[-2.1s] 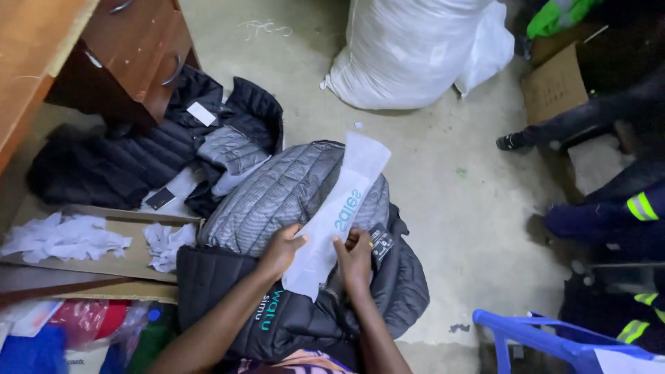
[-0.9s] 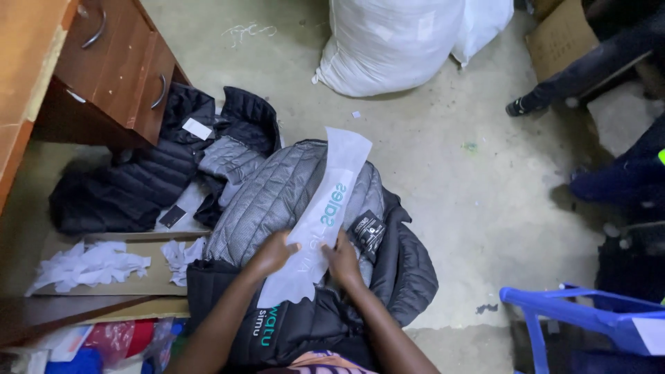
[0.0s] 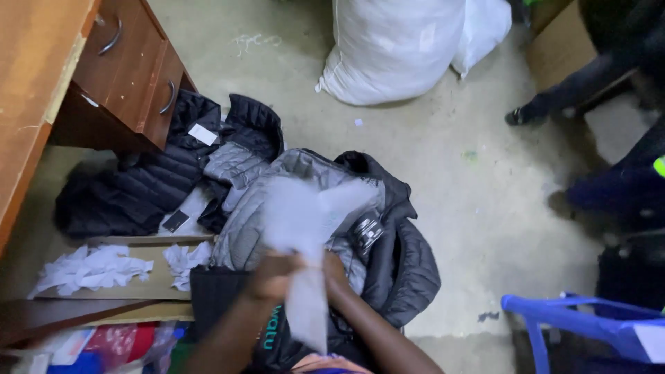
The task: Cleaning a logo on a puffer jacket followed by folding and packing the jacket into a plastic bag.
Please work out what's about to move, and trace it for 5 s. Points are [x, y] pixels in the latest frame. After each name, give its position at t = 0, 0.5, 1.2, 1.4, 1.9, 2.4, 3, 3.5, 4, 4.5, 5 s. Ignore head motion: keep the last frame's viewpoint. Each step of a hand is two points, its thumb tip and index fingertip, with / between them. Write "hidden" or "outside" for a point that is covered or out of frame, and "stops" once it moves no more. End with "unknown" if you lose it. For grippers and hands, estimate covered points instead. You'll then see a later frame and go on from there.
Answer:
black puffer jacket with grey lining: [317, 260] [313, 260] [312, 253] [309, 254] [311, 257] [301, 259] [302, 259] [293, 254] [291, 259] [294, 255] [298, 259]
white embroidery backing paper: [301, 234] [287, 192] [330, 188] [329, 190] [171, 162] [310, 226] [313, 214] [318, 220] [302, 209] [313, 222] [427, 325]
left hand: [305, 256]/[308, 248] [308, 206]/[301, 207] [331, 203]/[322, 207] [332, 206]/[322, 206] [278, 217]/[276, 212] [295, 263]/[288, 264] [318, 260]/[298, 259] [305, 274]/[299, 248] [304, 257]/[290, 258] [290, 272]/[289, 277] [368, 337]/[363, 332]
right hand: [318, 243]/[310, 256] [303, 260]/[318, 244] [324, 204]/[326, 203] [327, 208]/[329, 208] [334, 201]/[333, 203] [358, 198]/[353, 196] [323, 252]/[315, 250] [317, 253]/[311, 248] [302, 252]/[296, 244] [295, 234]/[295, 235] [270, 238]/[272, 242]

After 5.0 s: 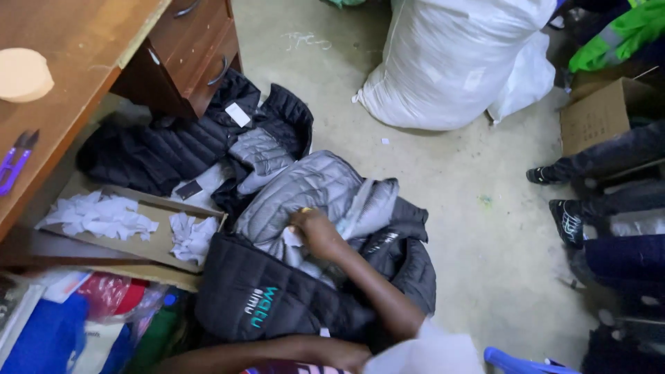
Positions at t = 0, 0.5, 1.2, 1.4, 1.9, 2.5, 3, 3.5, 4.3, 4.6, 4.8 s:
white embroidery backing paper: [426, 351] [296, 206] [324, 221] [329, 224] [343, 217] [297, 200] [310, 198] [324, 199] [366, 162] [369, 170] [373, 171]
left hand: [365, 349]/[359, 342] [289, 238]/[279, 252] [307, 247]/[294, 247] [307, 250]/[300, 247] [307, 254]/[304, 253] [299, 230]/[294, 239] [306, 233]/[298, 239] [311, 230]/[302, 232] [349, 199]/[343, 196] [350, 199]/[346, 190] [352, 198]/[348, 187]
right hand: [293, 227]/[293, 231] [306, 258]/[309, 253] [306, 254]/[309, 264] [310, 260]/[319, 276] [355, 253]/[356, 253] [531, 267]/[535, 264] [385, 181]/[384, 191] [359, 181]/[352, 178] [355, 196]/[350, 189] [352, 201]/[350, 194] [360, 197]/[359, 192]

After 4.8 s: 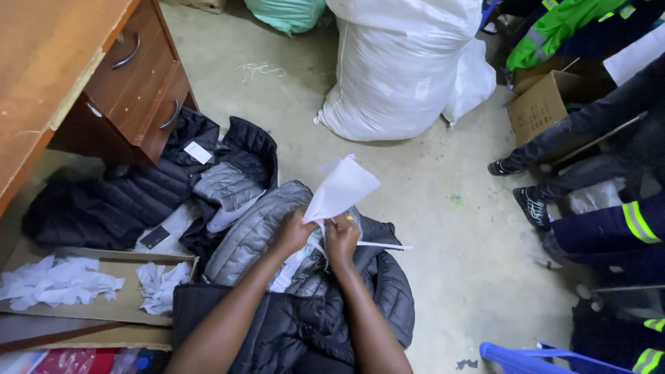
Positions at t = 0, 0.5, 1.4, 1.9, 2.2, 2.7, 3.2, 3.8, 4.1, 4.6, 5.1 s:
white embroidery backing paper: [338, 192] [318, 190] [336, 207] [296, 184] [305, 188] [264, 185] [301, 206] [322, 228] [313, 220] [307, 241] [317, 217]
left hand: [320, 222]/[316, 212] [324, 221]/[314, 228] [318, 230]/[314, 213] [313, 210]/[306, 212] [314, 209]/[321, 212] [311, 208]/[312, 218] [322, 245]/[324, 231] [334, 237]/[337, 223] [319, 224]/[325, 201] [313, 221]/[318, 215] [308, 231]/[306, 206]
right hand: [329, 220]/[327, 215] [338, 215]/[323, 208] [347, 213]/[342, 211] [342, 228]/[340, 229] [325, 215]/[322, 217] [294, 231]/[296, 206] [330, 222]/[333, 216] [347, 225]/[341, 219] [382, 239]/[366, 232] [334, 219]/[309, 216] [327, 219]/[313, 224]

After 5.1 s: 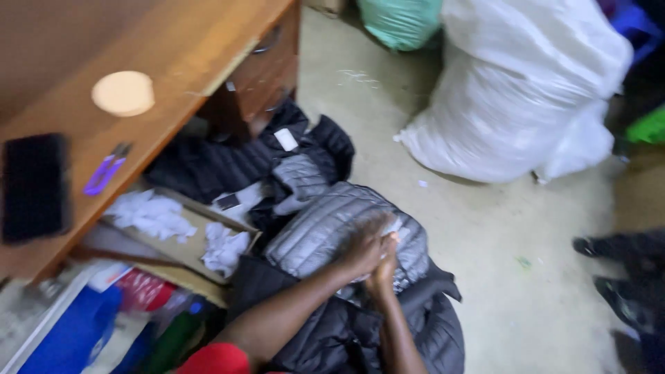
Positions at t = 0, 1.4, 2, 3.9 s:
black puffer jacket with grey lining: [343, 291] [342, 277] [343, 292] [341, 265]
left hand: [380, 238]/[385, 214] [295, 246]/[302, 247] [402, 289]/[402, 294] [279, 224]/[293, 220]
right hand: [395, 233]/[379, 233] [342, 294]/[342, 284] [422, 277]/[423, 273] outside/[392, 360]

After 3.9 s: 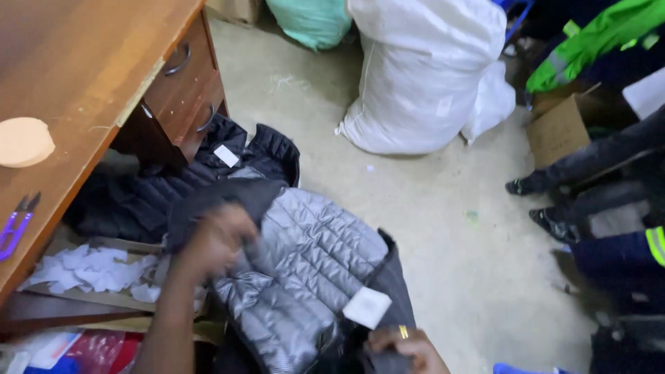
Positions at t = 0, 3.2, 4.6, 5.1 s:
black puffer jacket with grey lining: [301, 275] [321, 305] [331, 319] [317, 313]
left hand: [233, 252]/[247, 244] outside [272, 368]/[297, 349] outside/[295, 326]
right hand: [392, 367]/[368, 349] [365, 234]/[364, 233] [398, 327]/[390, 316] [348, 332]/[348, 329]

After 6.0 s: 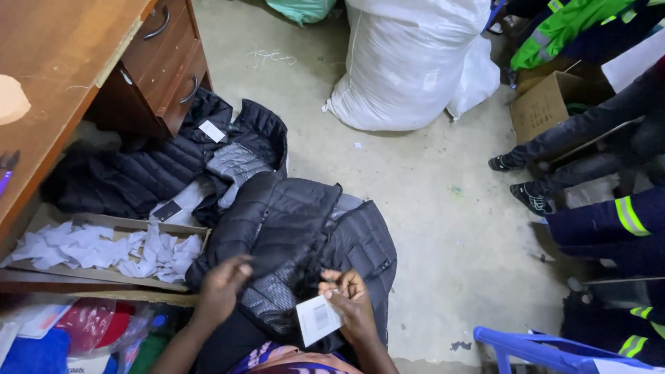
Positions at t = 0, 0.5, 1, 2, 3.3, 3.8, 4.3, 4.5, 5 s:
left hand: [246, 268]/[251, 260] [307, 298]/[314, 268] [299, 275]/[304, 276] [297, 274]/[281, 286] [289, 293]/[286, 285] [290, 279]/[301, 291] [295, 276]/[305, 267] [297, 279]/[297, 276] [297, 277]/[293, 268]
right hand: [326, 292]/[344, 294] [321, 298]/[326, 305] [322, 278]/[322, 251] [312, 263]/[311, 266] [307, 284]/[301, 283] [299, 293]/[294, 294] [299, 309]/[302, 313] [297, 303]/[296, 305] [291, 301]/[290, 302]

